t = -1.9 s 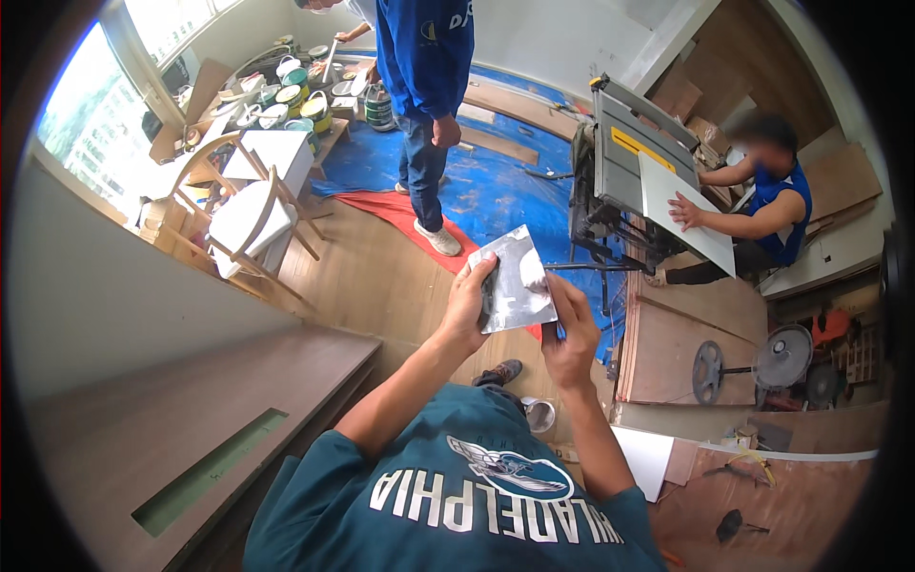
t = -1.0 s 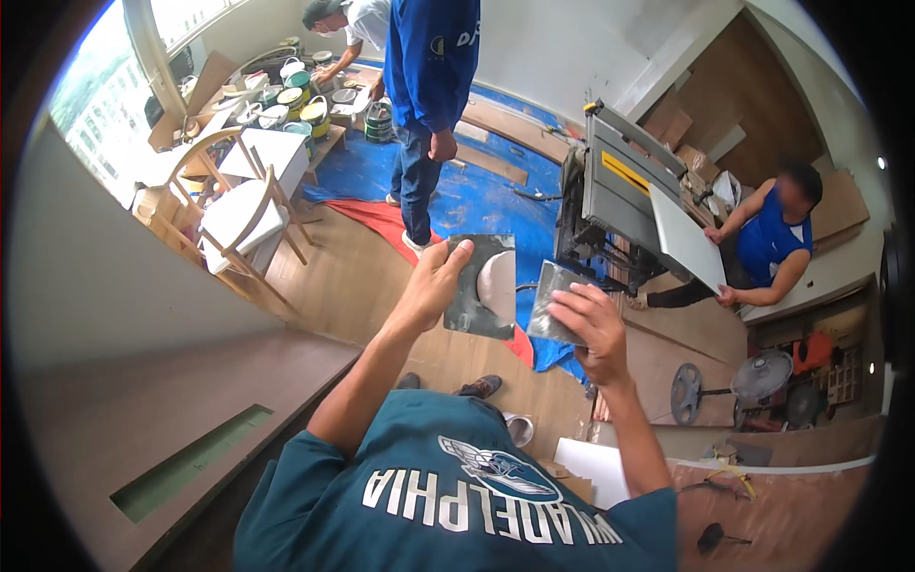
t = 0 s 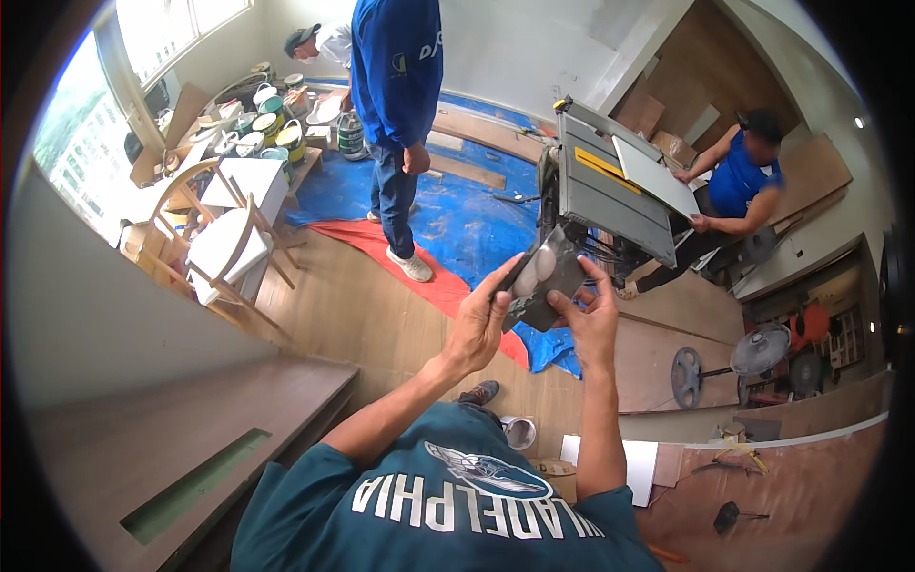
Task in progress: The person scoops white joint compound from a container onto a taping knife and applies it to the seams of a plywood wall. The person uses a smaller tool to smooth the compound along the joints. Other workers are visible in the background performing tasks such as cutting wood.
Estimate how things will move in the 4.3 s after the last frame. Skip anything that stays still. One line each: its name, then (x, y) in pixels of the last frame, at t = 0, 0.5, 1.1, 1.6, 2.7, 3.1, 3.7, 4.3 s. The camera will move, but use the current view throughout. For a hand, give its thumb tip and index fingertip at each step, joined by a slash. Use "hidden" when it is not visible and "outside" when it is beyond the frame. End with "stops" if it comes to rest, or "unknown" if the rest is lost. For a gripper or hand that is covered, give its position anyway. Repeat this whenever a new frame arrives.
rectangular metal putty scraper: (523, 283) (470, 281) (444, 295) (433, 298) (441, 229) (487, 259) (550, 286) (663, 318)
rectangular metal putty scraper: (549, 282) (524, 302) (525, 290) (485, 298) (515, 283) (529, 270) (605, 306) (664, 385)
left hand: (509, 291)/(520, 259) (442, 259)/(462, 257) (432, 247)/(449, 254) (430, 259)/(438, 263) (400, 232)/(400, 204) (479, 273)/(484, 252) (539, 260)/(551, 265) (671, 295)/(673, 310)
right hand: (551, 295)/(580, 260) (516, 310)/(518, 280) (530, 315)/(515, 303) (501, 318)/(476, 307) (527, 294)/(549, 261) (532, 286)/(558, 253) (605, 316)/(614, 288) (664, 387)/(664, 384)

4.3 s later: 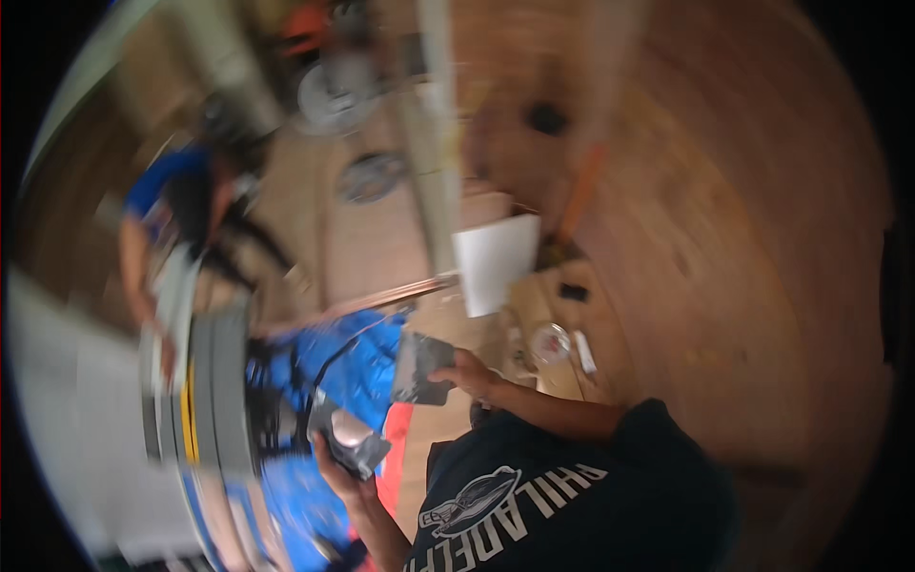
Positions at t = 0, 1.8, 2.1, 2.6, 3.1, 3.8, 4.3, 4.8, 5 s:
rectangular metal putty scraper: (347, 436) (564, 197) (561, 187) (572, 210) (577, 204) (563, 177) (587, 204) (575, 192) (573, 182)
left hand: (313, 435)/(328, 413) (567, 171)/(571, 182) (566, 159)/(571, 171) (578, 180)/(583, 191) (584, 177)/(586, 190) (566, 151)/(571, 162) (593, 175)/(598, 189) (580, 168)/(590, 178) (572, 155)/(580, 167)

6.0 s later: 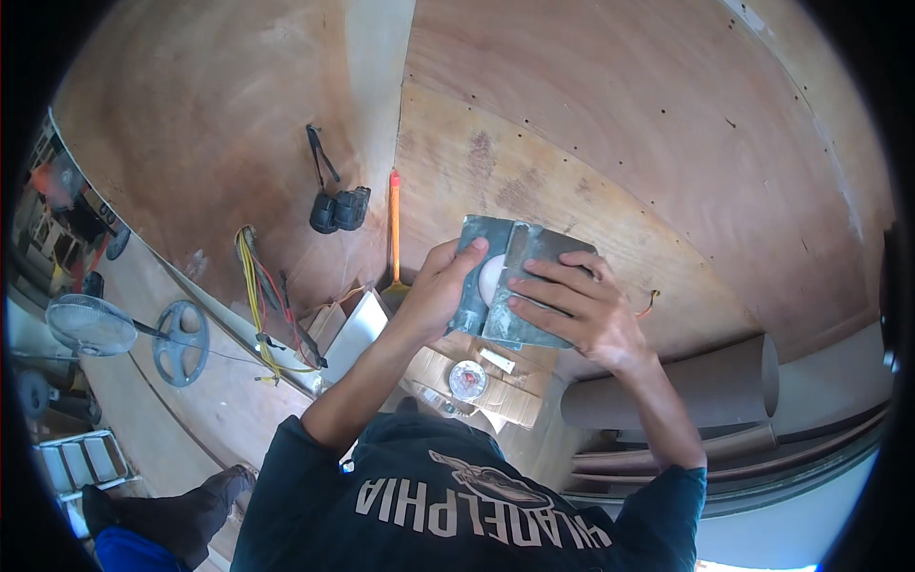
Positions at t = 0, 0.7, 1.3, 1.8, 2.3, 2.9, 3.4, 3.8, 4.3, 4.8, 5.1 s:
rectangular metal putty scraper: (486, 277) (419, 319) (378, 333) (396, 336) (386, 326) (376, 346) (371, 346) (405, 353) (414, 348) (424, 332) (435, 327)
rectangular metal putty scraper: (539, 286) outside outside outside outside outside outside outside outside outside outside
left hand: (481, 243)/(501, 248) (392, 297)/(407, 297) (351, 314)/(358, 304) (372, 321)/(384, 321) (359, 309)/(370, 304) (349, 331)/(362, 326) (344, 333)/(354, 325) (379, 339)/(391, 333) (387, 332)/(400, 325) (399, 319)/(411, 313) (413, 313)/(420, 306)
right hand: (547, 328)/(526, 304) outside outside outside outside outside outside outside outside outside outside

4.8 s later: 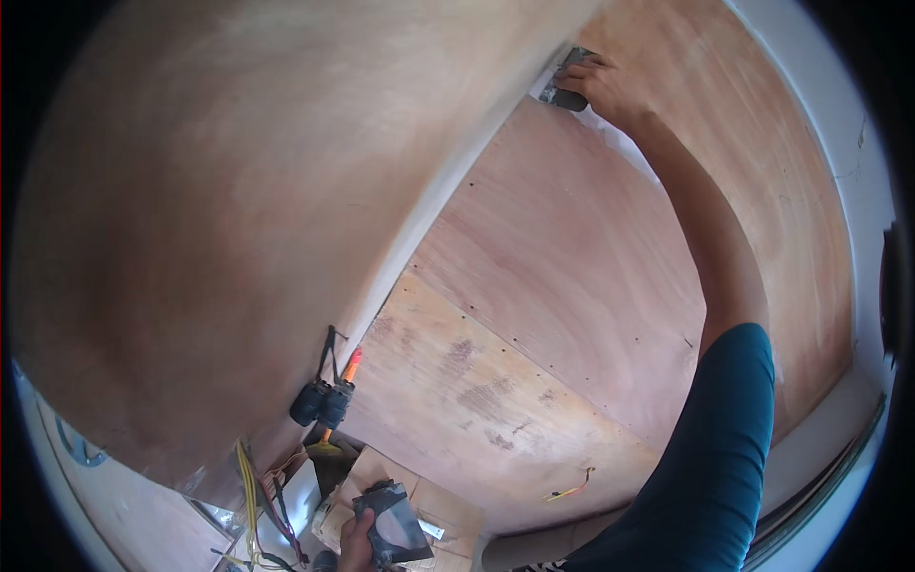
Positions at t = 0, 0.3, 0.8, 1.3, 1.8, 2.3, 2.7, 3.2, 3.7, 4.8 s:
rectangular metal putty scraper: (392, 525) (403, 521) (422, 519) (467, 424) (395, 472) (358, 514) (389, 497) (382, 513) (346, 532) (488, 481)
rectangular metal putty scraper: (569, 80) (617, 112) (679, 172) (568, 466) (601, 135) (568, 94) (673, 180) (699, 255) (580, 138) (560, 491)
left hand: (367, 513)/(374, 504) (381, 508)/(384, 499) (400, 502)/(408, 498) (431, 414)/(451, 403) (353, 460)/(365, 440) (327, 505)/(337, 492) (366, 475)/(378, 468) (354, 496)/(367, 486) (317, 523)/(322, 509) (475, 454)/(484, 453)
right hand: (586, 89)/(560, 82) (630, 117)/(606, 108) (685, 181)/(668, 174) (550, 460)/(549, 442) (608, 157)/(584, 130) (576, 107)/(551, 94) (680, 197)/(659, 178) (700, 266)/(696, 252) (578, 160)/(584, 131) (564, 511)/(547, 507)

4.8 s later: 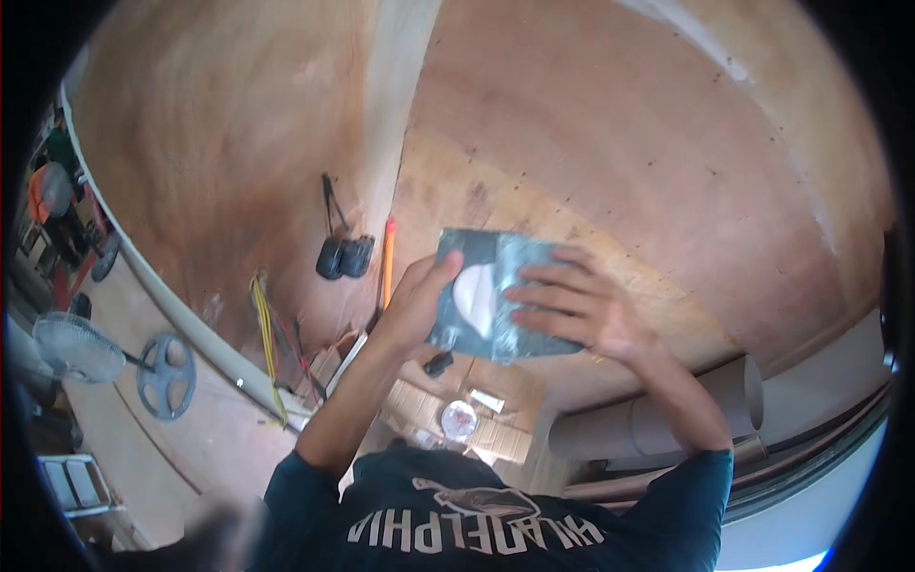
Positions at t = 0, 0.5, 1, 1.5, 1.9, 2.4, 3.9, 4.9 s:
rectangular metal putty scraper: (472, 293) (374, 344) (359, 375) (392, 375) (407, 377) (391, 366) (572, 348) (439, 389)
rectangular metal putty scraper: (539, 297) (649, 17) (688, 45) (730, 71) (716, 86) (684, 15) (624, 363) (738, 130)
left hand: (449, 259)/(470, 267) (338, 324)/(360, 319) (329, 359)/(346, 352) (367, 352)/(375, 347) (381, 356)/(392, 357) (365, 347)/(380, 351) (581, 305)/(582, 329) (412, 372)/(426, 365)
right hand: (550, 326)/(524, 314) (653, 36)/(646, 10) (690, 62)/(684, 31) (728, 92)/(724, 60) (725, 119)/(727, 93) (672, 33)/(681, 25) (618, 387)/(617, 369) (743, 163)/(745, 134)

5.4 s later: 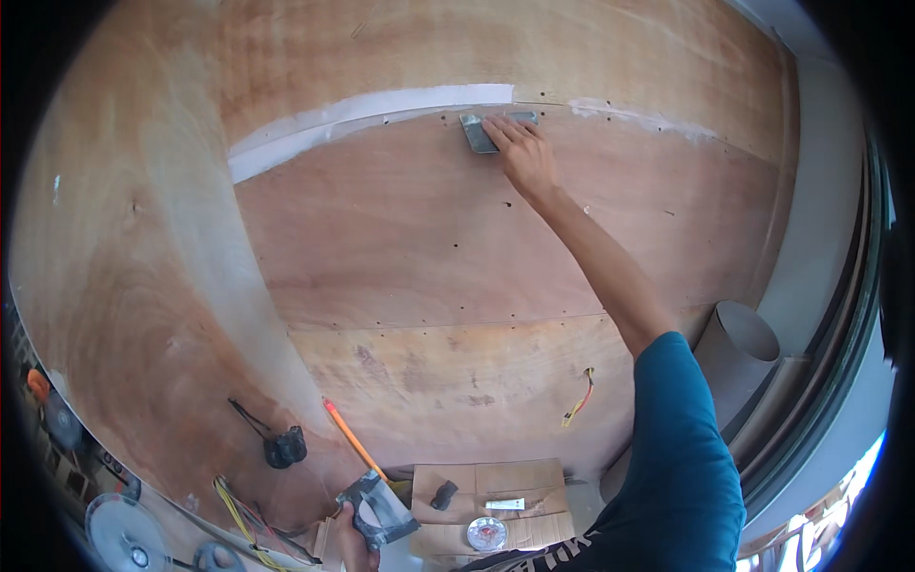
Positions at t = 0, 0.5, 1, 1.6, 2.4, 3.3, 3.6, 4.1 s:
rectangular metal putty scraper: (377, 511) (398, 499) (395, 501) (395, 505) (408, 416) (476, 436) (468, 425) (464, 445)
rectangular metal putty scraper: (495, 132) (533, 141) (491, 81) (333, 164) (494, 404) (517, 378) (513, 432) (534, 414)
left hand: (343, 505)/(358, 500) (365, 487)/(377, 478) (360, 491)/(375, 485) (354, 497)/(372, 486) (370, 427)/(386, 410) (457, 438)/(459, 415) (436, 415)/(450, 409) (449, 409)/(463, 408)
right hand: (509, 142)/(489, 119) (549, 151)/(531, 127) (495, 110)/(503, 89) (344, 174)/(351, 171) (497, 415)/(509, 388) (525, 385)/(535, 354) (509, 440)/(498, 421) (547, 436)/(525, 430)

